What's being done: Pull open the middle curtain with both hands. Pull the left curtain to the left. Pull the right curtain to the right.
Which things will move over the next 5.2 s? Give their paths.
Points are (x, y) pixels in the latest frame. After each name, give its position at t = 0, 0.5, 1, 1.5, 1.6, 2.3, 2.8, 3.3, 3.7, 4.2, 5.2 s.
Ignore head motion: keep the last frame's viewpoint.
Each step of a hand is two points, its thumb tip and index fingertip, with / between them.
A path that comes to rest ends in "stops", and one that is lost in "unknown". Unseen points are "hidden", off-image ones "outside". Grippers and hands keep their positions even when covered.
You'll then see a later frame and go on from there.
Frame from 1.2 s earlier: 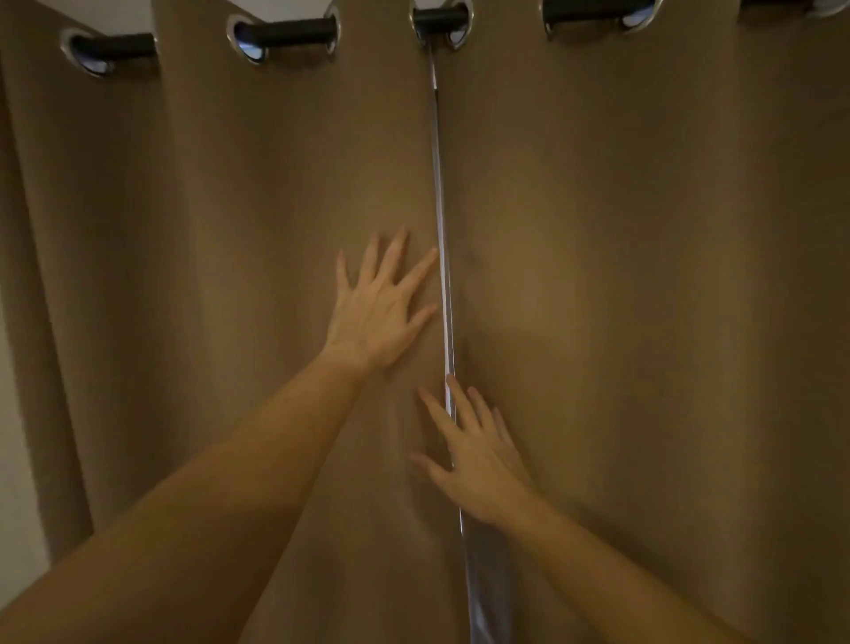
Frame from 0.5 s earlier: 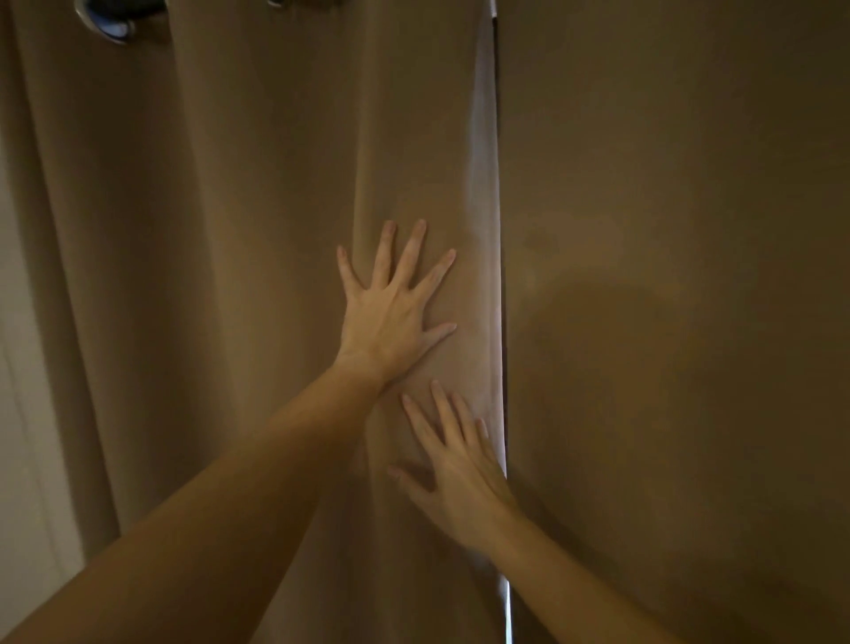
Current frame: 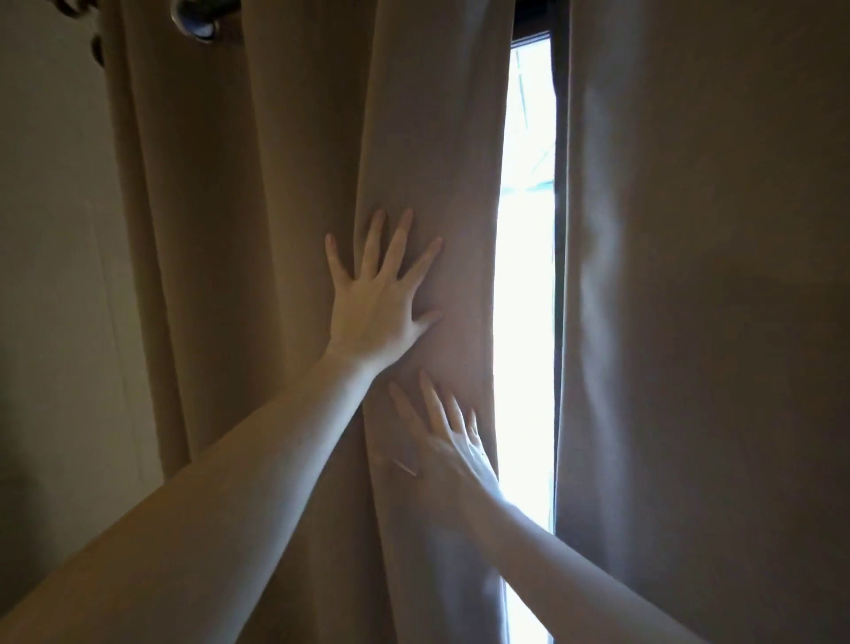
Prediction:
brown curtain panel: (325, 312) (268, 302) (201, 301) (172, 307) (169, 307) (154, 313) (158, 325) (186, 340) (150, 357) (150, 357) hidden
left hand: (446, 305)/(433, 231) (341, 299)/(331, 237) (244, 298)/(233, 243) (199, 296)/(190, 250) (195, 295)/(186, 250) (175, 294)/(166, 253) (198, 307)/(185, 264) (247, 315)/(231, 272) (295, 304)/(279, 252) (416, 296)/(403, 238) (608, 271)/(600, 184)
right hand: (382, 445)/(399, 380) (274, 430)/(294, 368) (179, 410)/(198, 355) (145, 405)/(161, 354) (142, 404)/(158, 354) (122, 403)/(136, 356) (144, 426)/(164, 377) (224, 457)/(235, 399) (293, 479)/(305, 413) (382, 474)/(394, 407) (524, 447)/(545, 384)

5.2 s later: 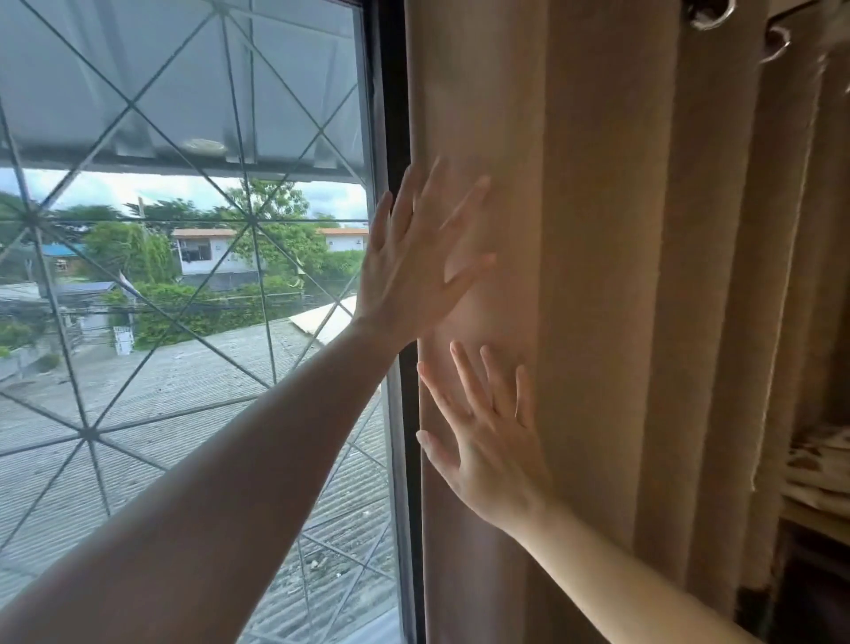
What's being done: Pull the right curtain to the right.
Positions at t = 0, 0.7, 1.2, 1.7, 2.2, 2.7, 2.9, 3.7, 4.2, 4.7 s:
brown curtain panel: (591, 319) (686, 284) (714, 281) (703, 272) (723, 274) (756, 267) (765, 261) (765, 263) (747, 280) (754, 294)
left hand: (490, 248)/(475, 172) (586, 249)/(569, 186) (636, 248)/(623, 191) (676, 243)/(666, 194) (725, 242)/(715, 195) (758, 238)/(747, 195) (767, 233)/(753, 193) (763, 233)/(751, 195) (742, 244)/(740, 207) (715, 251)/(708, 210)
right hand: (421, 427)/(429, 359) (530, 386)/(532, 338) (584, 366)/(584, 324) (622, 341)/(627, 307) (665, 330)/(672, 299) (705, 322)/(710, 292) (713, 318)/(717, 290) (711, 316)/(714, 290) (685, 339)/(689, 311) (665, 357)/(665, 323)

